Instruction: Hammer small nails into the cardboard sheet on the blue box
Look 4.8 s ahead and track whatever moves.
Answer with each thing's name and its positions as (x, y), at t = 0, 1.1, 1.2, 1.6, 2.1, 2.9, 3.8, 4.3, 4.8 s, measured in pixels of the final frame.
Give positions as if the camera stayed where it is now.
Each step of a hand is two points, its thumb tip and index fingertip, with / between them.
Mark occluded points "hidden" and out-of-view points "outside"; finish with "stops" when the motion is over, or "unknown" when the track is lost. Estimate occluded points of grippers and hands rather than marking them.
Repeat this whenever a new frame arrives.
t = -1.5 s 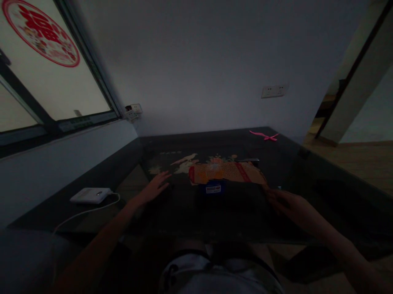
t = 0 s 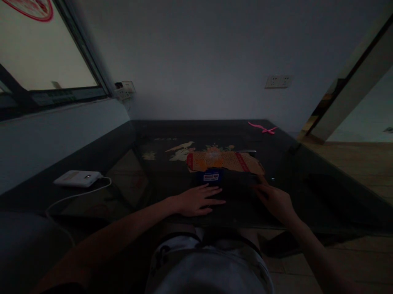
wooden-handled hammer: (262, 178) (262, 178) (262, 178) (262, 178) (262, 178) (262, 178) (263, 176) (264, 171) (263, 168)
small metal nail: hidden hidden hidden hidden (195, 196) (195, 193) (200, 197) (198, 155) (198, 153)
left hand: (211, 212)/(225, 203) (201, 205)/(207, 201) (201, 204)/(205, 201) (200, 202)/(199, 202) (192, 196)/(191, 197) (193, 192)/(193, 191) (198, 199)/(199, 198) (197, 157)/(198, 156) (198, 151)/(198, 151)
right hand: (257, 190)/(252, 188) (234, 213)/(227, 207) (227, 214)/(221, 208) (224, 203)/(221, 204) (218, 204)/(215, 202) (230, 203)/(227, 202) (256, 182)/(261, 174) (263, 178)/(261, 169) (263, 178)/(261, 166)

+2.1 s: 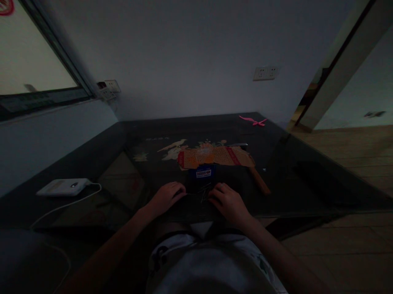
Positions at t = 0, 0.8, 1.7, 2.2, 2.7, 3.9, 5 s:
wooden-handled hammer: (254, 172) (254, 172) (253, 168) (254, 163) (253, 160) (220, 158) (214, 161)
small metal nail: (189, 194) (188, 191) (193, 194) (187, 153) (188, 151) (188, 152) (186, 155)
left hand: (185, 194)/(185, 195) (185, 191)/(186, 189) (191, 197)/(193, 195) (186, 155)/(187, 154) (188, 149)/(188, 148) (187, 152)/(188, 151) (188, 153)/(188, 153)
right hand: (212, 199)/(209, 198) (223, 197)/(220, 197) (248, 174)/(252, 166) (254, 170)/(252, 161) (255, 170)/(252, 158) (224, 173)/(221, 154) (223, 173)/(216, 153)

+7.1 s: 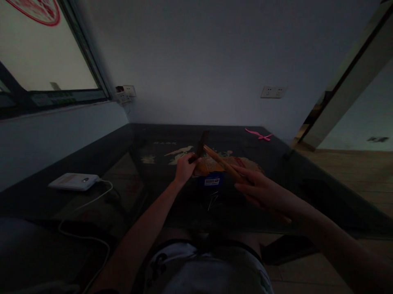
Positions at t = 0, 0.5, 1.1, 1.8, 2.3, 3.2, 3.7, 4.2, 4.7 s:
wooden-handled hammer: (232, 171) (235, 168) (233, 172) (242, 169) (292, 204) (295, 210) (269, 201) (261, 196) (245, 168)
left hand: (200, 159)/(199, 159) (200, 159)/(199, 159) (200, 159)/(199, 159) (200, 160)/(199, 159) (207, 177)/(209, 175) (192, 199)/(192, 203) (203, 154)/(202, 153) (202, 155)/(201, 154) (202, 158)/(202, 156)
right hand: (236, 186)/(227, 166) (237, 184)/(230, 164) (237, 186)/(229, 166) (245, 186)/(239, 169) (291, 221)/(276, 198) (290, 226)/(281, 205) (267, 225)/(260, 205) (258, 218)/(253, 198) (245, 189)/(241, 170)

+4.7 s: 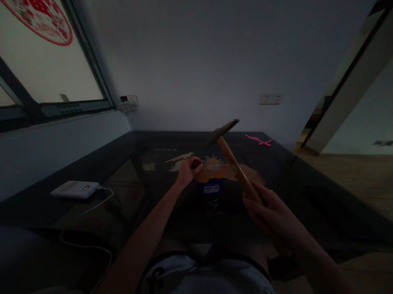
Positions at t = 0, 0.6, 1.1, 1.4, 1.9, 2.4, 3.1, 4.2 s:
wooden-handled hammer: (242, 176) (236, 171) (237, 175) (238, 172) (236, 179) (236, 179) (235, 178) hidden
right hand: (242, 198)/(238, 178) (239, 189)/(228, 168) (240, 192)/(229, 170) (242, 193)/(231, 168) (240, 196)/(229, 174) stops

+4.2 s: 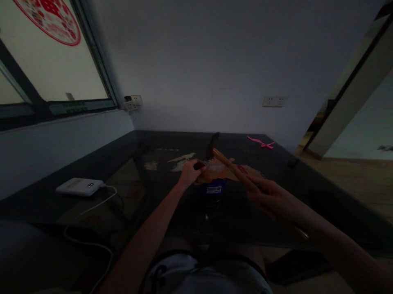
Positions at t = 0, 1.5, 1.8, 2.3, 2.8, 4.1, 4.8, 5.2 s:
wooden-handled hammer: hidden (284, 213) (276, 215) (274, 215) (271, 212) (242, 179) (242, 184) (242, 186)
left hand: (204, 168)/(204, 166) (221, 217)/(220, 213) (218, 214)/(216, 212) (216, 206)/(216, 206) (207, 164)/(208, 164) stops

